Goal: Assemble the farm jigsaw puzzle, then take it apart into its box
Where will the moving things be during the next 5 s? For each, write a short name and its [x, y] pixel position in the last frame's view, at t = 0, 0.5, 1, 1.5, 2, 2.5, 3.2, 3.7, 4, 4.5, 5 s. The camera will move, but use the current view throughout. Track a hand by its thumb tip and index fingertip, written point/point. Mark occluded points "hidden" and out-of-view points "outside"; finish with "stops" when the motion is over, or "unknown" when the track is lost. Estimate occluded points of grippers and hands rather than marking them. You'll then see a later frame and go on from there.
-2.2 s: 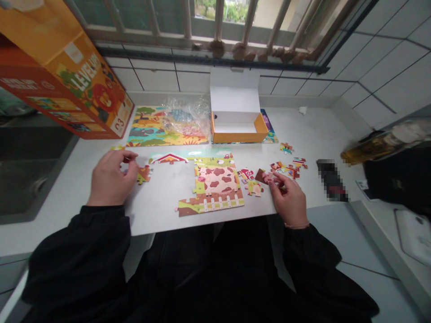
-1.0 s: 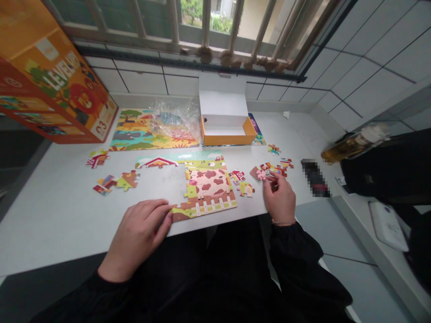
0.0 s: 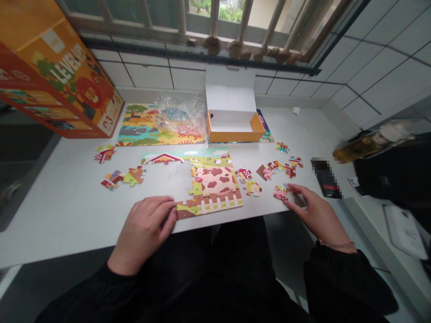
brown corner puzzle piece with pink patch: [265, 172] [265, 172] [265, 172] [265, 172] [265, 172] [265, 172] [263, 173] [218, 194] [179, 222] [140, 218] [138, 218]
pink pig puzzle piece: [281, 192] [231, 199] [182, 210] [163, 212] [165, 215] hidden hidden [162, 214] stops
left hand: [173, 212]/[176, 208] [161, 211]/[168, 204] [179, 219]/[180, 200] [156, 222]/[166, 211] [156, 225]/[171, 216] [170, 234]/[178, 216] [174, 231]/[177, 215] [167, 220]/[164, 207] [177, 217]/[173, 210] [148, 216]/[141, 211] [144, 215]/[138, 210]
right hand: [286, 198]/[288, 186] [238, 206]/[240, 186] [192, 215]/[189, 192] [195, 214]/[191, 206] [194, 214]/[189, 206] [194, 214]/[190, 206] [263, 177]/[268, 168] [225, 203]/[226, 187] [188, 233]/[182, 215] [210, 204]/[205, 192] [209, 204]/[205, 193]

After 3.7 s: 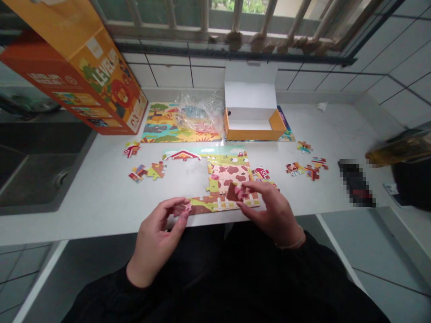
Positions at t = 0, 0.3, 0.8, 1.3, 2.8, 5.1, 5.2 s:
brown corner puzzle piece with pink patch: [236, 192] [198, 216] [161, 209] [159, 209] [174, 208] [163, 210] [163, 210]
red and orange puzzle piece: [312, 172] [312, 172] [312, 172] [312, 172] [312, 172] [316, 181] [316, 182]
left hand: [187, 213]/[184, 200] [197, 211]/[192, 203] [169, 207]/[162, 202] [166, 206]/[160, 201] [175, 213]/[178, 209] unknown
right hand: [243, 201]/[245, 185] [207, 227]/[202, 209] [227, 201]/[223, 189] [226, 201]/[223, 190] [288, 184]/[287, 179] [304, 178]/[305, 179] [288, 184]/[291, 179]

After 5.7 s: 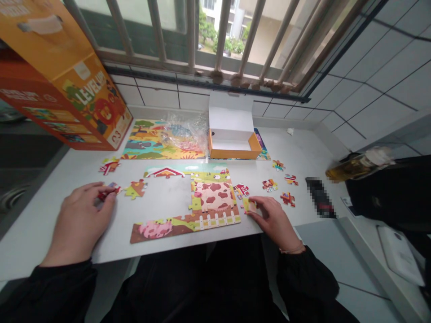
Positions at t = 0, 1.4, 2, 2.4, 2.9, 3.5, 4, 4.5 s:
green puzzle piece with peach animal: [250, 205] [220, 210] [179, 224] [155, 209] [146, 212] stops
left hand: [115, 192]/[110, 191] [128, 203]/[128, 198] [174, 235]/[182, 218] [148, 222]/[158, 213] [137, 224]/[151, 220] [138, 231]/[148, 224] [141, 237]/[149, 228] [144, 237]/[147, 234]
right hand: [250, 211]/[250, 200] [224, 220]/[221, 202] [187, 232]/[179, 218] [203, 222]/[199, 208] [203, 223]/[197, 213] [203, 223]/[197, 216] stops

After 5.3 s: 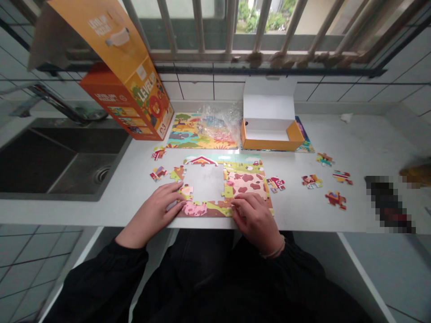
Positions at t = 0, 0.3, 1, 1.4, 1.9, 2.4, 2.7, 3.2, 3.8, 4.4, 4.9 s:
green puzzle piece with peach animal: [186, 192] [188, 192] [187, 192] [185, 192] [188, 192] [187, 192] [188, 192] [204, 193] stops
red and white barn door puzzle piece: [276, 184] [276, 184] [276, 184] [276, 184] [276, 184] [276, 184] [276, 184] [276, 184] [276, 184] [293, 184] [298, 183]
left hand: [183, 203]/[185, 203] [186, 199]/[189, 195] [188, 200]/[192, 195] [187, 197]/[190, 194] [188, 202]/[193, 200] [186, 202]/[191, 199] [187, 204]/[191, 203] [196, 216]/[201, 202] [209, 216]/[216, 204] [210, 214]/[216, 204] [208, 211]/[213, 203]
right hand: [235, 208]/[231, 205] [235, 208]/[231, 205] [234, 208]/[231, 205] [234, 208]/[231, 207] [234, 208]/[231, 207] [234, 208]/[231, 207] [234, 208]/[231, 207] [236, 208]/[233, 209] [253, 213]/[248, 210] [294, 190]/[295, 181] [298, 190]/[296, 185]

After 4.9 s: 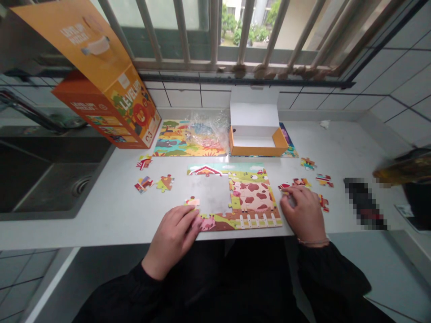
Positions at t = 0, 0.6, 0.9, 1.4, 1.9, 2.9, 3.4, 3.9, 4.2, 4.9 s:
green and brown puzzle piece: [165, 183] [167, 182] [165, 183] [164, 185] [203, 200] [207, 204] [206, 208] stops
left hand: [197, 223]/[201, 214] [172, 188]/[172, 177] [172, 188]/[166, 176] [174, 188]/[163, 178] [200, 197]/[198, 195] [201, 227]/[203, 216] [202, 232]/[204, 223] stops
right hand: [285, 196]/[283, 190] [286, 193]/[291, 188] [286, 192]/[292, 188] [287, 193]/[291, 188] [288, 194]/[291, 189] [267, 200]/[266, 194] [209, 208]/[205, 202] [212, 207]/[211, 203] [210, 207]/[208, 204] [211, 216]/[207, 213]

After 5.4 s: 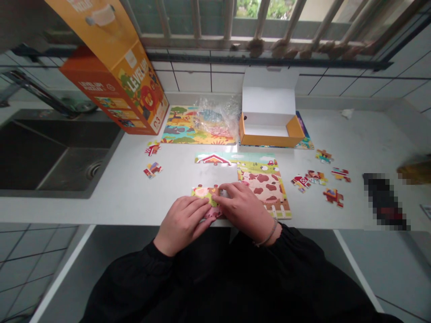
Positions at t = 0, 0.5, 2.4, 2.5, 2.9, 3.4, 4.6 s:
teal and orange puzzle piece: [324, 156] [324, 156] [324, 156] [324, 156] [323, 153] [327, 153] [233, 193]
purple, red and yellow puzzle piece: [152, 170] [152, 170] [190, 175] [189, 175] [188, 175] stops
left hand: [209, 218]/[214, 206] [210, 217]/[214, 208] [185, 185]/[187, 178] [185, 184]/[187, 178] [185, 184]/[186, 178] [184, 184]/[186, 179] [198, 197]/[199, 190]
right hand: [219, 207]/[213, 201] [300, 186]/[297, 186] unknown

